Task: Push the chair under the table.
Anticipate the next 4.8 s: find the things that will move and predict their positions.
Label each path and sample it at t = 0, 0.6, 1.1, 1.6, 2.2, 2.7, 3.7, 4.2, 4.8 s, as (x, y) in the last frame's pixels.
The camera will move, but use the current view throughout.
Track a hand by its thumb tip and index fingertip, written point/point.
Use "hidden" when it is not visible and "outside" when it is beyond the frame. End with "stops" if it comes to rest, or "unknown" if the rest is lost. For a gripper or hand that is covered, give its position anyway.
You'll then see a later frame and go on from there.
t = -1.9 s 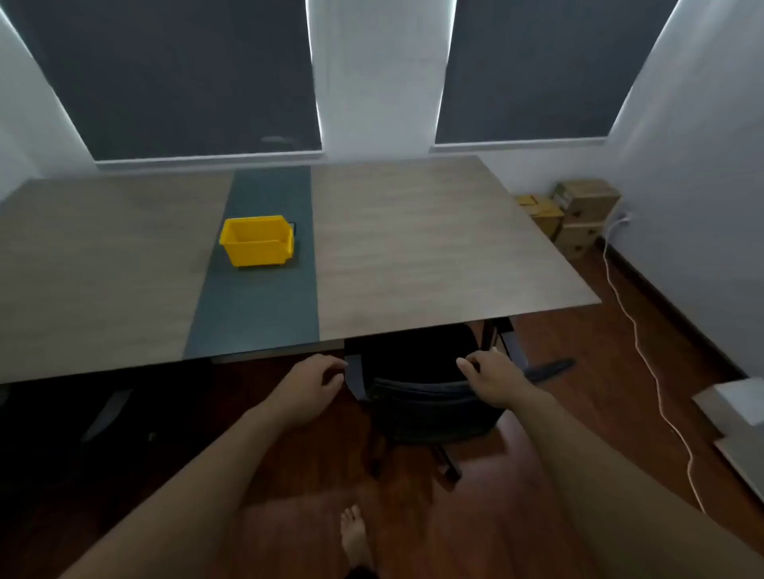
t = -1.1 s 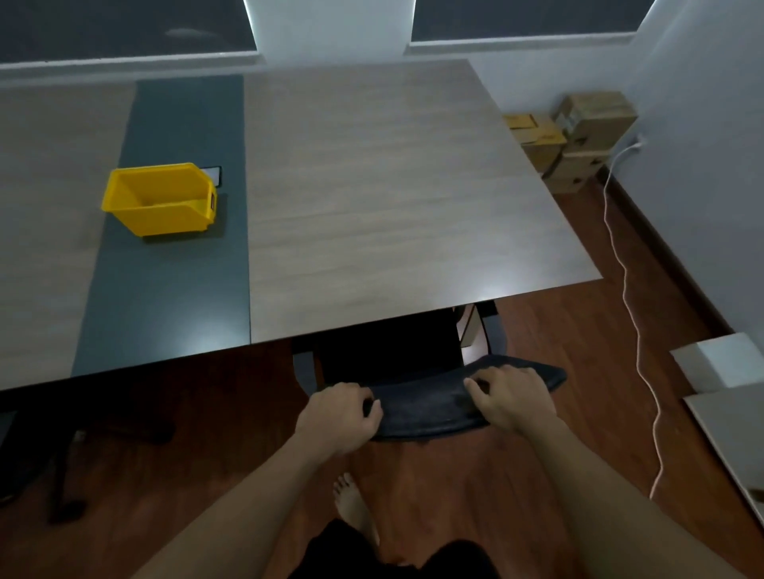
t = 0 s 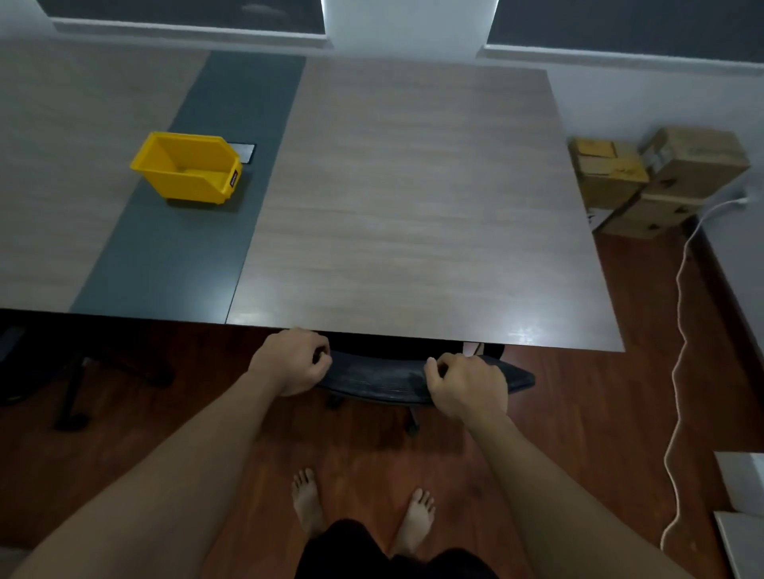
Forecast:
black wheeled office chair: (42, 364) (42, 364) (42, 364) (42, 364) (42, 364) outside outside outside outside
left hand: (326, 354)/(323, 360) (252, 354)/(240, 341) outside outside outside outside outside outside outside
right hand: (432, 359)/(442, 378) (360, 350)/(384, 352) (78, 359)/(140, 356) outside outside outside outside outside outside

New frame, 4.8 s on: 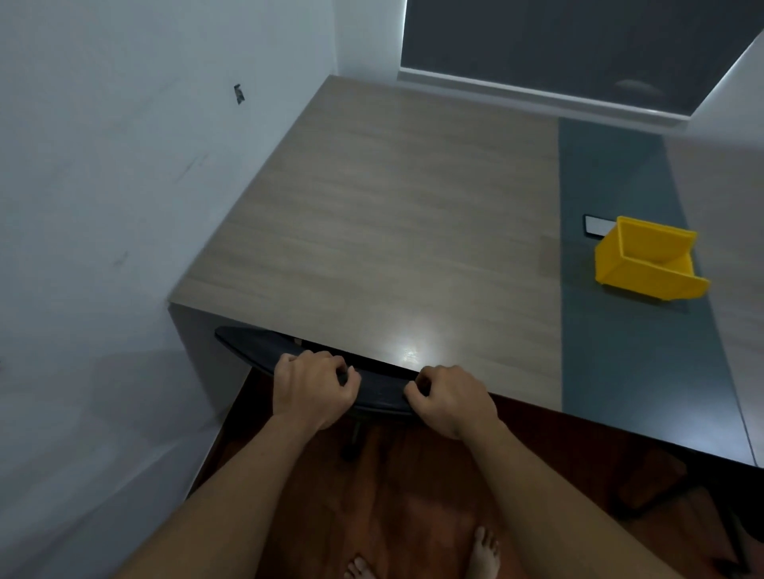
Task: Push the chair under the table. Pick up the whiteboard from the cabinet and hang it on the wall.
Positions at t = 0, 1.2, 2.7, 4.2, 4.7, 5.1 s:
black wheeled office chair: (372, 390) (501, 385) stops
large wooden table with grey stripe: (633, 257) (633, 257) (627, 283) (630, 286) (630, 278) (634, 276)
left hand: (352, 367)/(338, 382) (652, 459)/(618, 425) (598, 389)/(593, 357) (584, 378)/(587, 343) (587, 370)/(586, 336) (590, 366)/(588, 333)
right hand: (409, 382)/(424, 392) outside (667, 406)/(688, 379) (654, 391)/(675, 365) (655, 382)/(673, 356) (657, 378)/(673, 353)

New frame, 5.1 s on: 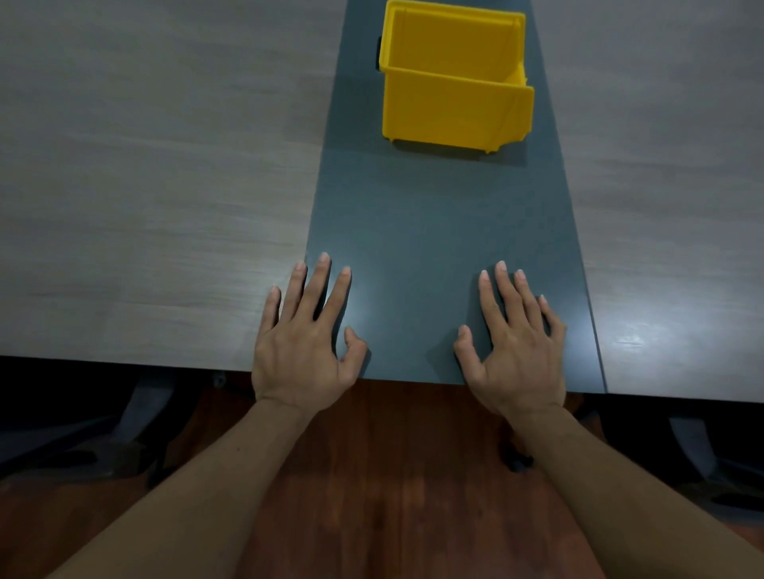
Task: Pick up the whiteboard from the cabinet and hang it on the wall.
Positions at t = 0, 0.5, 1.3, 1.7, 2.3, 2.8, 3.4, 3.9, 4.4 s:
large wooden table with grey stripe: (448, 149) (451, 145) (456, 68) stops
left hand: (350, 330)/(340, 268) (348, 325)/(341, 264) (361, 306)/(346, 252) (328, 224)/(312, 191) outside unknown
right hand: (467, 326)/(494, 274) (468, 323)/(498, 270) (466, 312)/(492, 258) (497, 226)/(512, 216) (267, 93)/(345, 106) unknown

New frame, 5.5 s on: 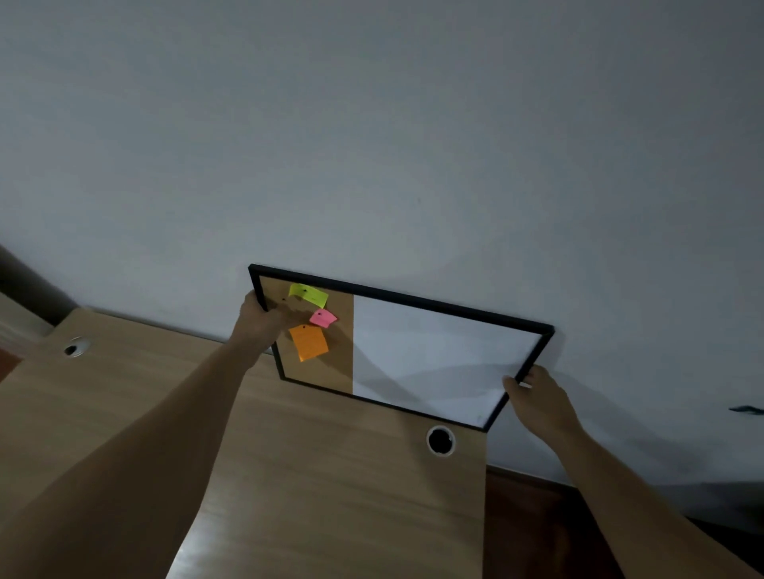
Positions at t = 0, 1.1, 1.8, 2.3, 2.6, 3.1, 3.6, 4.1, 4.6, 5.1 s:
black-framed whiteboard with cork panel: (392, 352) (576, 470) outside outside outside outside outside outside outside outside
left hand: (308, 313)/(295, 302) (466, 436)/(452, 396) outside/(725, 520) outside outside outside outside outside outside outside
right hand: (506, 376)/(520, 371) outside outside outside outside outside outside outside outside outside

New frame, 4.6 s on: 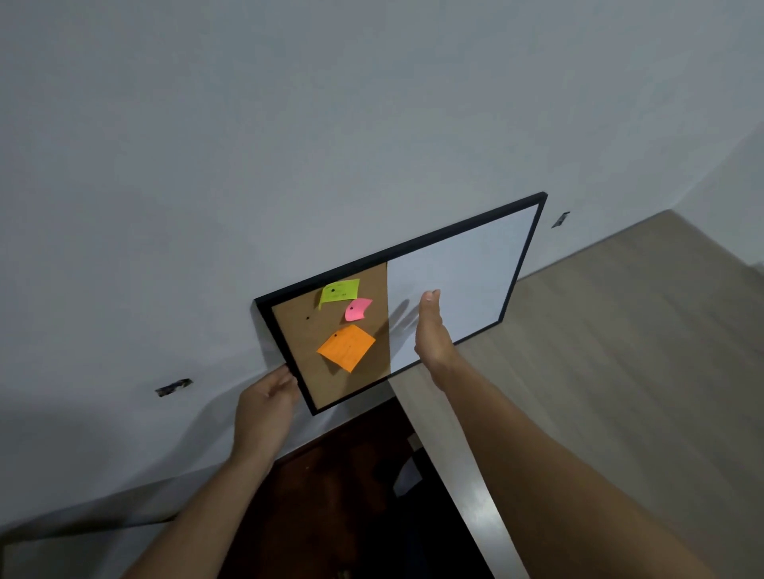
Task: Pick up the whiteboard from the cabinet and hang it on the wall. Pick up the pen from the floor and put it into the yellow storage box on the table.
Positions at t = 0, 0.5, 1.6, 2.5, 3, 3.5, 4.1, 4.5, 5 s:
black-framed whiteboard with cork panel: (408, 308) (464, 274) (484, 276) (484, 276) (484, 276) (484, 276) hidden hidden hidden
left hand: (295, 383)/(292, 365) (359, 354)/(352, 332) (376, 351)/(372, 325) (494, 552)/(508, 522) outside outside unknown
right hand: (430, 287)/(434, 293) (476, 282)/(465, 288) (465, 309)/(454, 317) outside/(651, 544) outside unknown

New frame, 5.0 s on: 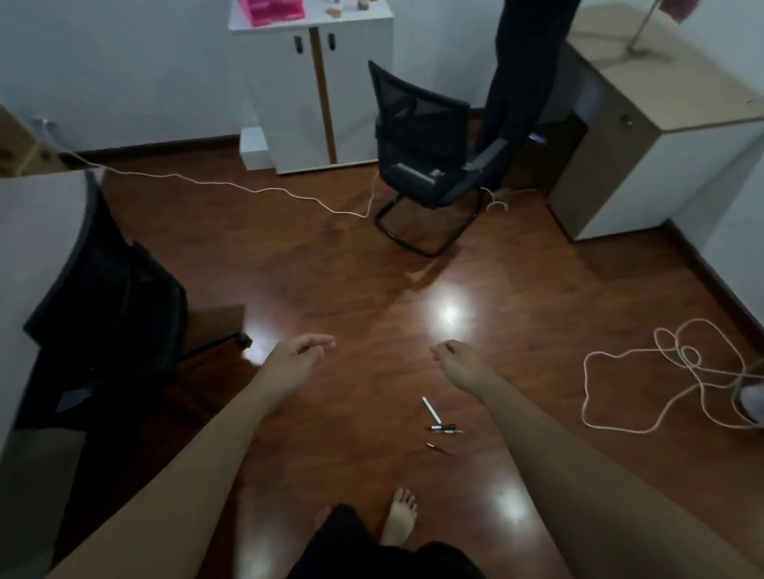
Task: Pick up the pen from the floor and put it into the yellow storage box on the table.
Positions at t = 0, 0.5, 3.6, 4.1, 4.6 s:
white pen with green cap: (431, 411) (431, 411) hidden (273, 397) (77, 517)
red pen: (439, 449) (439, 449) hidden (323, 363) (125, 451)
left hand: (320, 347)/(333, 341) (413, 333)/(425, 335) unknown
right hand: (431, 342)/(434, 364) (507, 357)/(508, 395) unknown

